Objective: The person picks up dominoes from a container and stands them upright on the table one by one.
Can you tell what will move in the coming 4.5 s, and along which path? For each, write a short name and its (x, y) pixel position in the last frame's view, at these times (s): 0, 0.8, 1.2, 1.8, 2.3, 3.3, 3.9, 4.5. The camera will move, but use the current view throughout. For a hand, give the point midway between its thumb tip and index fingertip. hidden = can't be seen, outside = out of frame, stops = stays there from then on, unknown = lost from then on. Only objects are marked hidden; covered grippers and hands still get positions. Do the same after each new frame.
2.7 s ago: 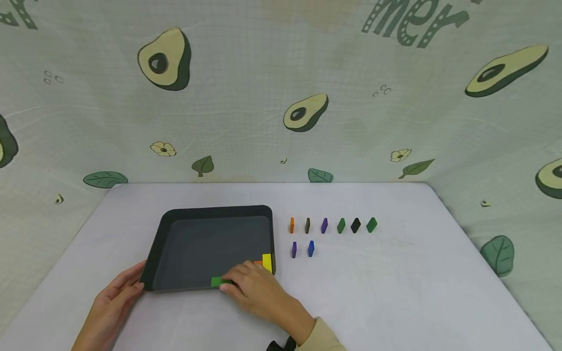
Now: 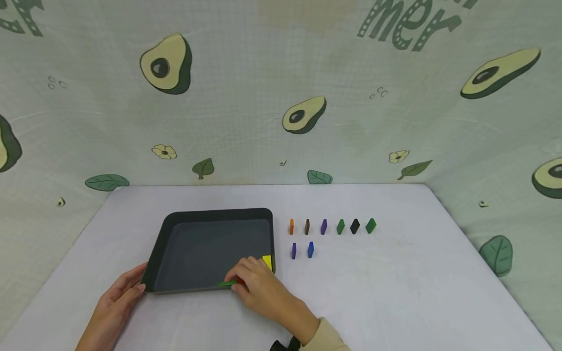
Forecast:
light green domino: (227, 284) (243, 275) (256, 267) (275, 258) (290, 249) (328, 239) (329, 246) (328, 247)
right hand: (228, 289) (243, 273) (258, 267) (278, 260) (297, 250) (334, 239) (334, 246) (332, 248)

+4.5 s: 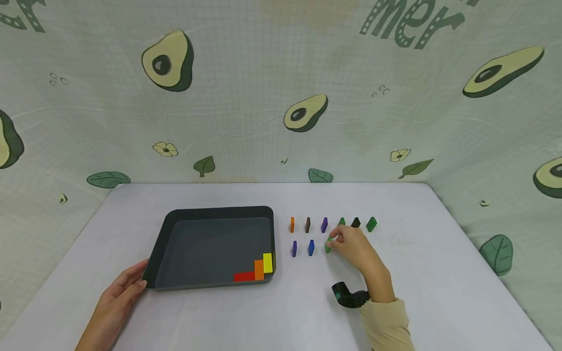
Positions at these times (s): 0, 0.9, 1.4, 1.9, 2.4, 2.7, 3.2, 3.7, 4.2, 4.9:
right hand: (333, 246) (332, 247) (331, 247) (332, 244) (322, 242) (304, 247) (267, 264) (257, 269) (255, 270) (252, 269)

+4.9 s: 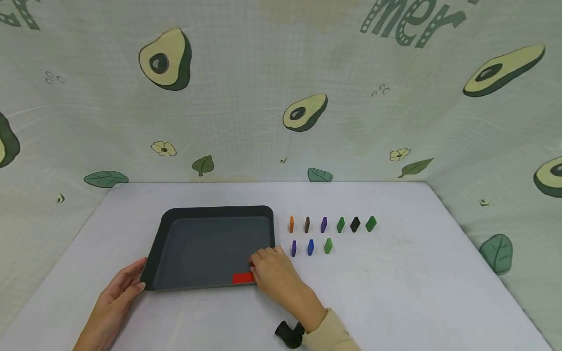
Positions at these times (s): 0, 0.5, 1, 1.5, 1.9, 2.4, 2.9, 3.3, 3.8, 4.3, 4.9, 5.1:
right hand: (251, 269) (248, 272) (243, 273) (244, 273) (250, 274) (257, 276) (259, 276) (260, 278) (263, 279) (270, 275) (274, 268) (274, 265)

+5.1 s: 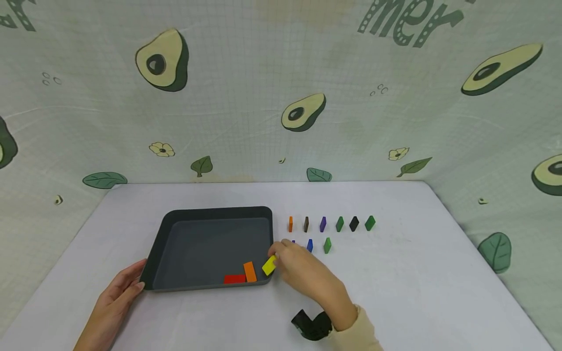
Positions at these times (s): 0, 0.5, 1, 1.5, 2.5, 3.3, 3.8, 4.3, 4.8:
yellow domino: (270, 265) (281, 255) (303, 244) (326, 237) (346, 238) (346, 244) stops
right hand: (273, 266) (287, 254) (310, 247) (334, 238) (352, 240) (352, 245) stops

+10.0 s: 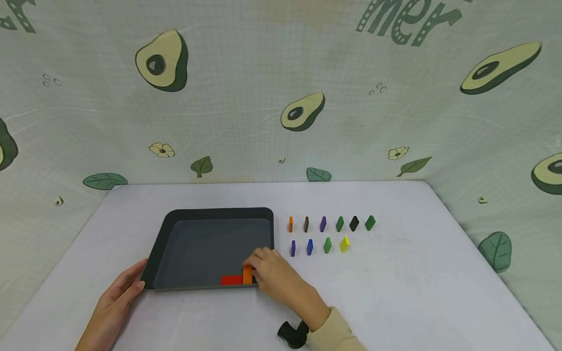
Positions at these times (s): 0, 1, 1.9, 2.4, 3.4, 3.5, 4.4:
orange domino: (248, 275) (249, 276) (261, 270) (268, 265) (286, 248) (292, 245) (337, 227)
right hand: (248, 273) (247, 276) (259, 270) (266, 267) (292, 250) (297, 247) (345, 231)

